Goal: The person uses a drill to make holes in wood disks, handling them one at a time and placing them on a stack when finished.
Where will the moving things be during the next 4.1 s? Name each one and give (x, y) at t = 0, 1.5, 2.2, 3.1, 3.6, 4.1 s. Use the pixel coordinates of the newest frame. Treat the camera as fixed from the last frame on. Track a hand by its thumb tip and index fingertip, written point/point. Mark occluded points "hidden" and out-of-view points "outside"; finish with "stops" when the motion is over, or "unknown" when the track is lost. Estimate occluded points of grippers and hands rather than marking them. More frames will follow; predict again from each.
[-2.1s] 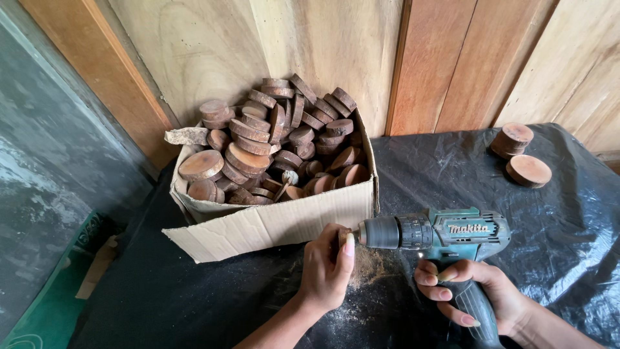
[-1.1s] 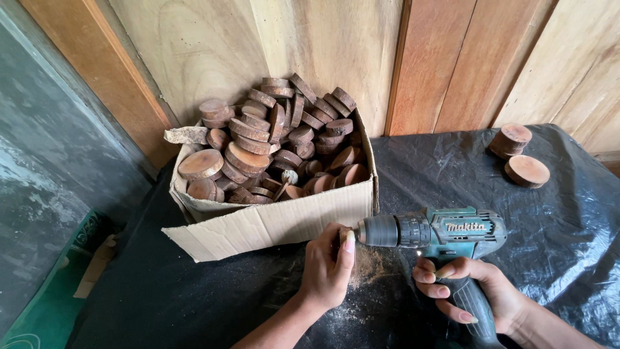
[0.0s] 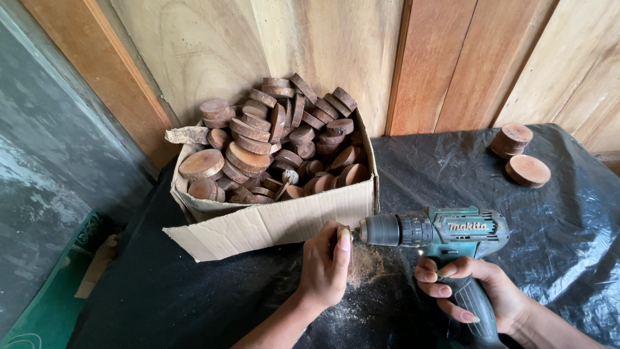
teal Makita cordless drill: (457, 236) (449, 234) (443, 236) (447, 242) stops
left hand: (347, 238)/(350, 250) (310, 211)/(365, 222) (322, 215)/(371, 235) (333, 224)/(358, 241) (356, 245)/(350, 216) (362, 257)/(342, 222)
right hand: (448, 274)/(437, 273) (439, 264)/(424, 266) (433, 255)/(417, 272) (454, 277)/(481, 299) (433, 257)/(440, 253) (358, 274)/(354, 219)

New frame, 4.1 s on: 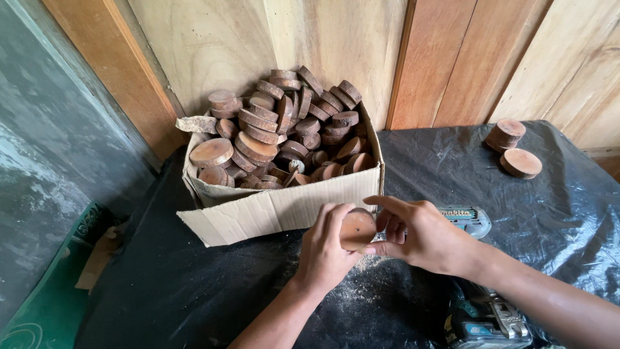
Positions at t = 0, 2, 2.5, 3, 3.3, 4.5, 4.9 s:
reddish-brown wood disk: (356, 229) (588, 112) (552, 147) (553, 146) (546, 149) (510, 159) (517, 157)
left hand: (368, 242)/(350, 208) (306, 211)/(327, 224) unknown
right hand: (366, 256)/(362, 205) (547, 144)/(564, 113) (522, 170)/(536, 146) (509, 166)/(538, 143) (506, 166)/(526, 151) (494, 169)/(490, 166) (499, 170)/(505, 156)

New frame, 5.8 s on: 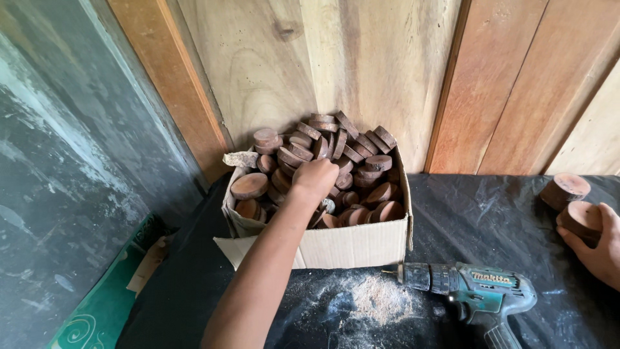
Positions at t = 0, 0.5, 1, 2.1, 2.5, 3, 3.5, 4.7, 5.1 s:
teal Makita cordless drill: (483, 292) (483, 292) (483, 292) (483, 292) (483, 292) (483, 292) (483, 292) (480, 287) (508, 279)
pale orange wood disk: hidden hidden (337, 186) (355, 191) (398, 265) (411, 272) (399, 276) (389, 269) (377, 259)
left hand: (322, 177)/(327, 182) (311, 186)/(312, 187) (322, 178)/(322, 181) (342, 175)/(349, 169) (397, 242)/(403, 239) (392, 250)/(406, 243) (372, 240)/(423, 293) (367, 241)/(415, 276) (356, 237)/(398, 272)
right hand: (562, 232)/(600, 205) (560, 231)/(598, 205) (558, 231)/(597, 204) (545, 223)/(577, 179) (469, 270)/(456, 235) (418, 294)/(412, 278) (413, 292)/(405, 278) (482, 307)/(473, 321) (511, 309)/(505, 318)

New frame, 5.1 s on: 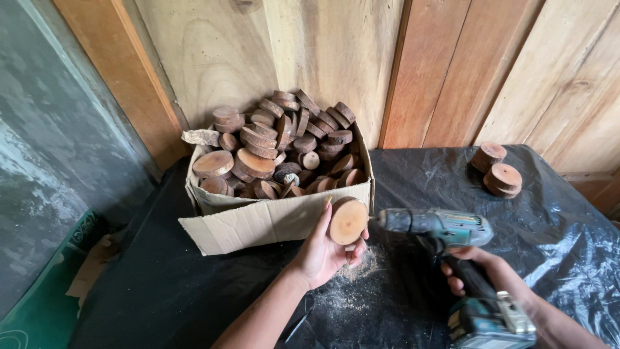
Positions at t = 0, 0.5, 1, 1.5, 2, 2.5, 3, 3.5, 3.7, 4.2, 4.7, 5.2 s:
teal Makita cordless drill: (453, 231) (491, 211) (486, 199) (459, 210) (454, 215) (456, 213) (458, 213) (457, 213) (455, 213) (453, 213) (451, 213) (447, 213)
pale orange wood disk: (348, 221) (340, 223) (336, 221) (341, 225) (345, 228) (344, 229) (343, 229) (344, 230) (343, 230) (340, 232) stops
left hand: (328, 203)/(366, 231) (324, 213)/(359, 225) (316, 211)/(355, 233) (310, 209)/(366, 226) (328, 214)/(364, 242) (325, 210)/(365, 225) (326, 211)/(363, 225) (330, 212)/(360, 232) (328, 213)/(359, 232) (310, 222)/(356, 240) (334, 223)/(344, 239) (338, 226)/(344, 238)
right hand: (457, 254)/(452, 263) (498, 236)/(457, 234) (484, 230)/(444, 222) (455, 235)/(428, 242) (450, 238)/(425, 250) (450, 238)/(426, 251) (450, 240)/(427, 250) (447, 243)/(426, 251) (447, 243)/(426, 251) (442, 244)/(424, 251) (441, 242)/(424, 252) (439, 249)/(422, 251)

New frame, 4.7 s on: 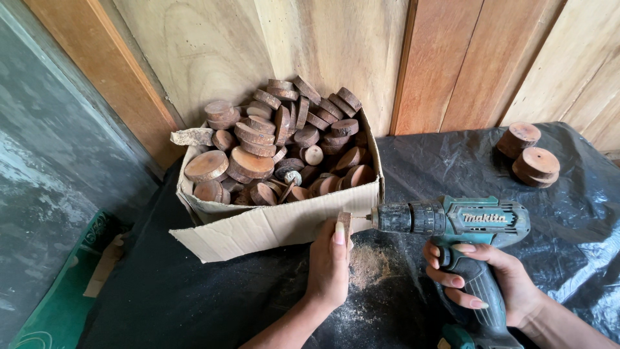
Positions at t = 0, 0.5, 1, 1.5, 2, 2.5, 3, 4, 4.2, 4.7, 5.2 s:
right hand: (461, 249)/(441, 259) (458, 256)/(438, 258) (457, 245)/(441, 260) (457, 262)/(442, 260) stops

